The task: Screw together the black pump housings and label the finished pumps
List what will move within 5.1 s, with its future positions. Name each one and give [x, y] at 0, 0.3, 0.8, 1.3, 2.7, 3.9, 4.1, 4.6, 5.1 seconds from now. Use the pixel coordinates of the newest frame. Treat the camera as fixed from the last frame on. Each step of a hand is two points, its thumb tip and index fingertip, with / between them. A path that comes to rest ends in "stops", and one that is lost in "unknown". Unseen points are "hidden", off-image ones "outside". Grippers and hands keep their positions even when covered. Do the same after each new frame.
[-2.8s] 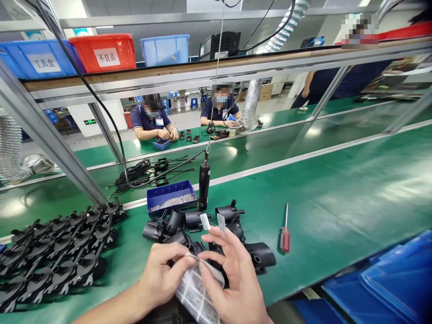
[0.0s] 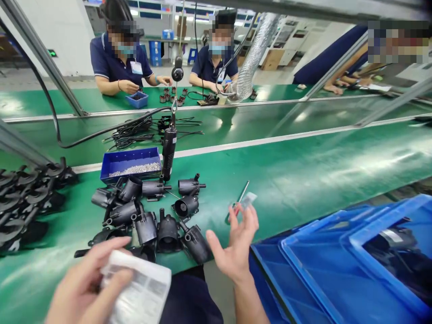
sheet of silver labels: [138, 290] [184, 297] [190, 299] [191, 304] [191, 303] [200, 277] [198, 278] [199, 282] [204, 282]
black pump housing: [196, 244] [198, 235] [202, 236] [204, 237] [204, 237] hidden hidden hidden hidden
black pump housing: [186, 206] [186, 206] [186, 206] [186, 206] [186, 206] [186, 206] [186, 206] [207, 224] [208, 231]
small silver label: [248, 200] [223, 199] [228, 192] [221, 192] [233, 198] [205, 175] [200, 171] [225, 187] [248, 202]
small silver label: hidden [218, 209] [219, 199] [215, 200] [224, 201] hidden hidden hidden [224, 212]
left hand: [143, 268]/[140, 244] [186, 282]/[185, 243] [191, 281]/[189, 234] [192, 284]/[191, 234] [191, 281]/[190, 232] [197, 277]/[199, 233] [196, 283]/[202, 245] [207, 291]/[210, 257] [201, 278]/[197, 233]
right hand: [208, 233]/[246, 211] [190, 235]/[216, 213] [215, 234]/[231, 196] [211, 233]/[223, 195] [208, 234]/[232, 203] unknown

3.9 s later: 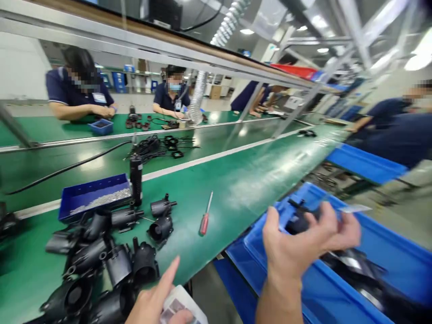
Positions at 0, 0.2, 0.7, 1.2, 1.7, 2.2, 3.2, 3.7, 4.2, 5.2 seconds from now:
sheet of silver labels: [182, 307] [181, 308] [181, 311] [188, 312] [190, 316] [191, 318] [188, 317] [183, 305] [179, 295] [186, 310]
black pump housing: [161, 230] [161, 230] [181, 244] [185, 252] [185, 251] [185, 251] [182, 248] [309, 222] hidden hidden
black pump housing: [162, 208] [162, 208] [162, 208] [162, 208] [162, 208] [162, 208] [162, 208] [162, 208] [162, 208] [181, 252]
small silver label: [173, 198] [167, 194] [191, 205] [212, 214] [193, 216] [195, 217] [194, 217] hidden hidden hidden
small silver label: hidden hidden hidden [195, 228] [189, 255] [189, 255] [188, 253] hidden hidden hidden
left hand: [179, 308]/[176, 257] [180, 317]/[181, 269] [190, 319]/[187, 278] [185, 309]/[175, 257] [189, 312]/[178, 258] stops

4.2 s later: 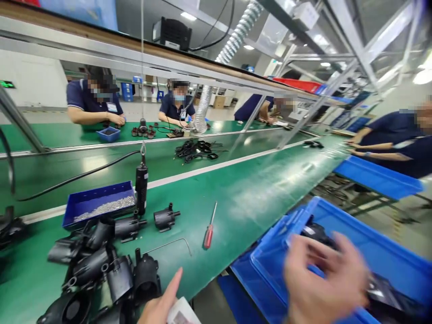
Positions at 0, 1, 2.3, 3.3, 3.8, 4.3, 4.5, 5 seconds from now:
sheet of silver labels: [182, 314] outside outside outside outside [195, 322] outside outside
black pump housing: [165, 218] [185, 265] [185, 265] [184, 266] [242, 244] hidden hidden hidden
left hand: outside/[182, 268] outside/[171, 268] stops
right hand: [295, 236]/[341, 232] [203, 259]/[199, 254] [190, 264]/[195, 278] [191, 260]/[187, 243] [254, 246]/[233, 238] [234, 297]/[230, 261] [198, 308]/[195, 300] [198, 308]/[196, 320]

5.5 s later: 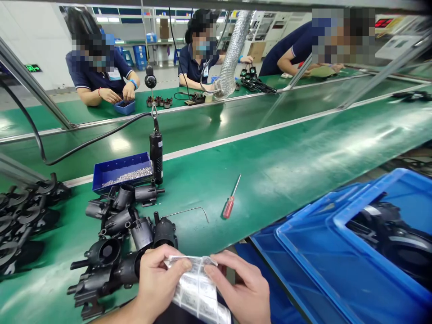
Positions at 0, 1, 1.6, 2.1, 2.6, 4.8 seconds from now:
sheet of silver labels: [198, 290] [194, 291] [197, 294] [193, 300] hidden [200, 295]
black pump housing: [165, 233] [165, 233] [165, 233] [165, 233] [165, 233] [194, 226]
small silver label: hidden [211, 240] [224, 231] [232, 234] [221, 234] [210, 184]
small silver label: hidden hidden hidden [200, 223] [192, 219] [204, 188]
left hand: [190, 257]/[185, 267] [180, 255]/[182, 266] [185, 261]/[191, 268] [187, 268]/[179, 285] unknown
right hand: [208, 262]/[209, 264] [203, 263]/[213, 241] [212, 266]/[225, 236] [205, 273]/[239, 239] [188, 275]/[210, 229] [201, 221]/[213, 186]

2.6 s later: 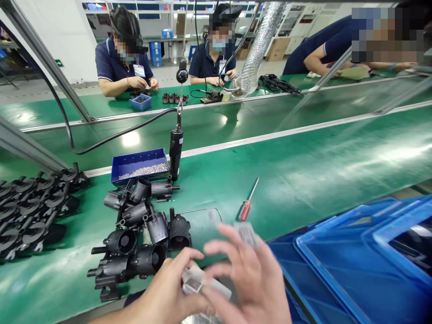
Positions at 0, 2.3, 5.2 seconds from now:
black pump housing: [179, 231] [210, 225] hidden
black pump housing: [157, 227] [157, 227] [206, 229]
small silver label: [247, 236] [229, 184] hidden
small silver label: [214, 217] [222, 187] hidden
right hand: [208, 272]/[237, 229] [217, 220]/[231, 186] [214, 229]/[245, 202]

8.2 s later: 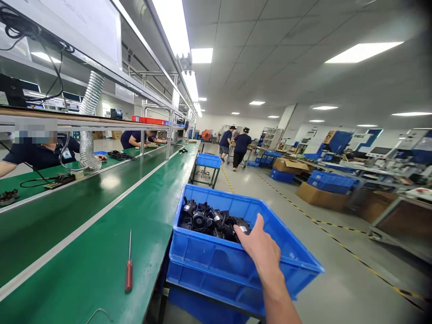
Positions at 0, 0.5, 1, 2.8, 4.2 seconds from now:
right hand: [237, 221]/[260, 214] outside outside/[106, 323] outside unknown

